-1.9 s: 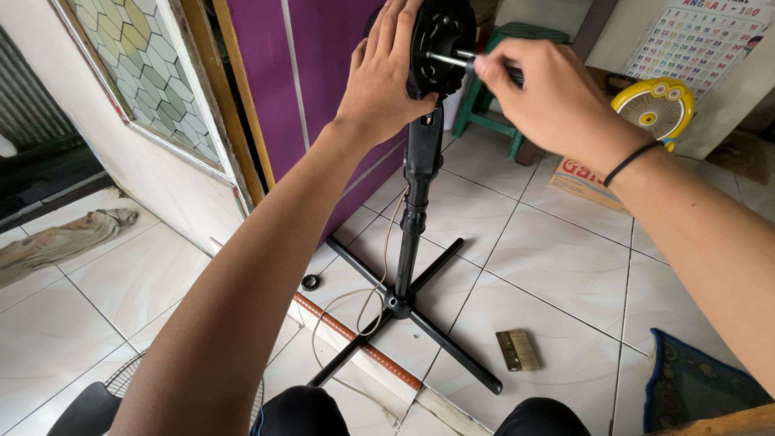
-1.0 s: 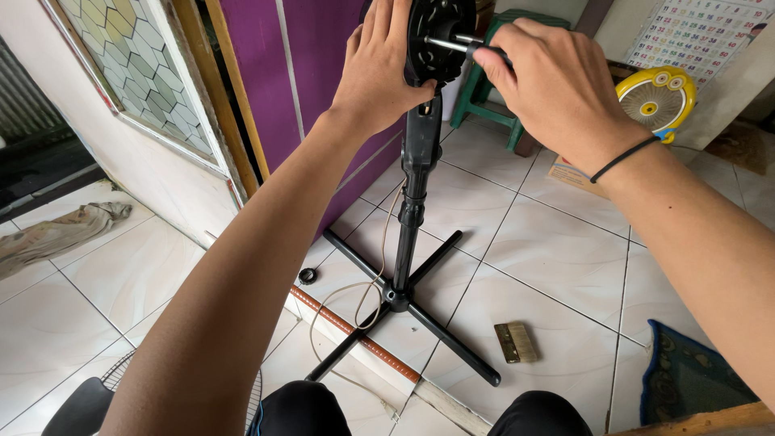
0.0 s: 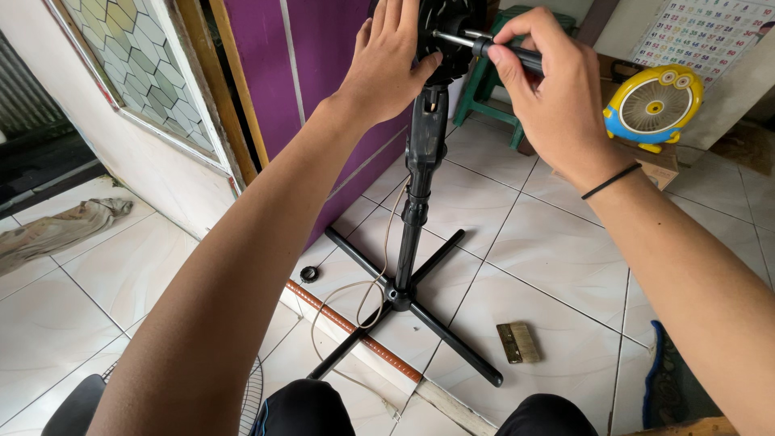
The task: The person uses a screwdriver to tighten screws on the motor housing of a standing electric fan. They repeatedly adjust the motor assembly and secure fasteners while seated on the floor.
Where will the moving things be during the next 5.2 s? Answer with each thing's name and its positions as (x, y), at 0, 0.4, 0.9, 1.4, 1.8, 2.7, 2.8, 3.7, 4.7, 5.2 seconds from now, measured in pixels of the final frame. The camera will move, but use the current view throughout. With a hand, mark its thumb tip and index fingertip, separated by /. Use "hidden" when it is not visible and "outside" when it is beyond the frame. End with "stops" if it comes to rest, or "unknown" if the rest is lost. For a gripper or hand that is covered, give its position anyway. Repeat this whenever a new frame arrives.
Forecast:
left hand: (434, 57)/outside (434, 56)/outside (433, 55)/outside (432, 58)/outside (433, 56)/outside (446, 68)/outside (447, 58)/outside (438, 49)/outside (441, 48)/(428, 3) (437, 50)/outside
right hand: (494, 55)/(507, 47) (493, 60)/(508, 55) (495, 54)/(509, 46) (492, 67)/(504, 48) (486, 52)/(488, 68) (485, 67)/(522, 57) (482, 68)/(524, 60) (489, 64)/(523, 48) (496, 43)/(511, 54) (496, 58)/(517, 41)

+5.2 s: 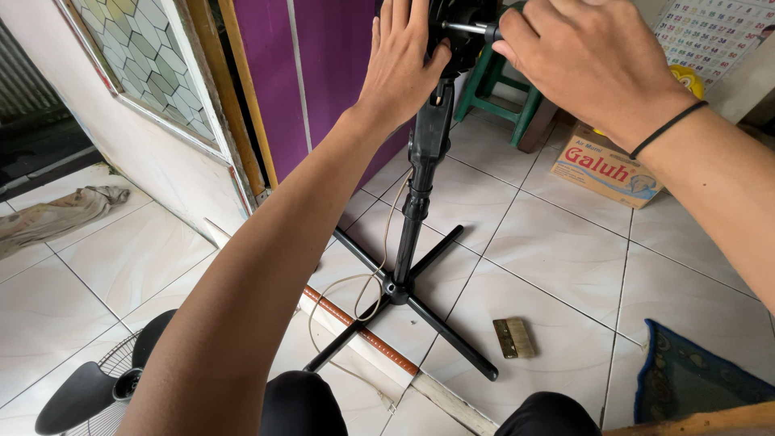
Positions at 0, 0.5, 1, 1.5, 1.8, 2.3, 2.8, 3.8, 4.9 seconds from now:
left hand: (442, 45)/outside (443, 44)/outside (442, 44)/(431, 2) (445, 45)/outside (442, 43)/outside (444, 39)/outside (446, 45)/outside (443, 47)/outside (444, 46)/outside
right hand: (504, 54)/(525, 37) (496, 53)/(506, 52) (504, 27)/(506, 62) (506, 60)/(526, 46) (493, 47)/(500, 59) (508, 23)/(500, 61) (501, 52)/(526, 45) (512, 50)/(520, 34) (507, 32)/(512, 48)

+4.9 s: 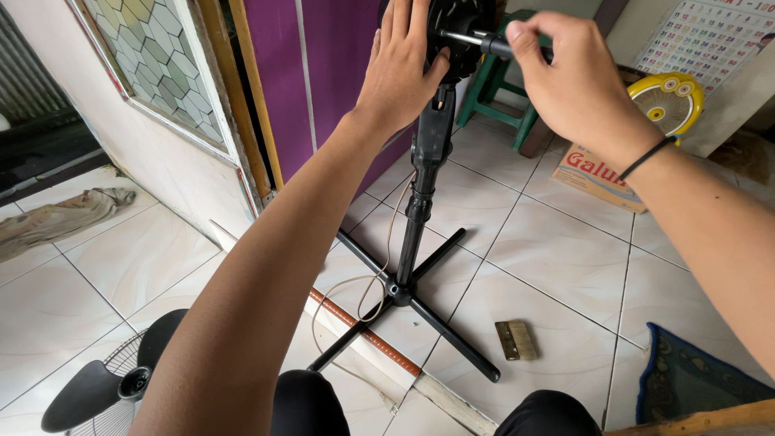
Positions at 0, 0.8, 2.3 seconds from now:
left hand: (445, 52)/outside (442, 51)/(430, 0) (446, 54)/(432, 12)
right hand: (505, 39)/(510, 54) (502, 54)/(529, 43) (491, 68)/(504, 49)

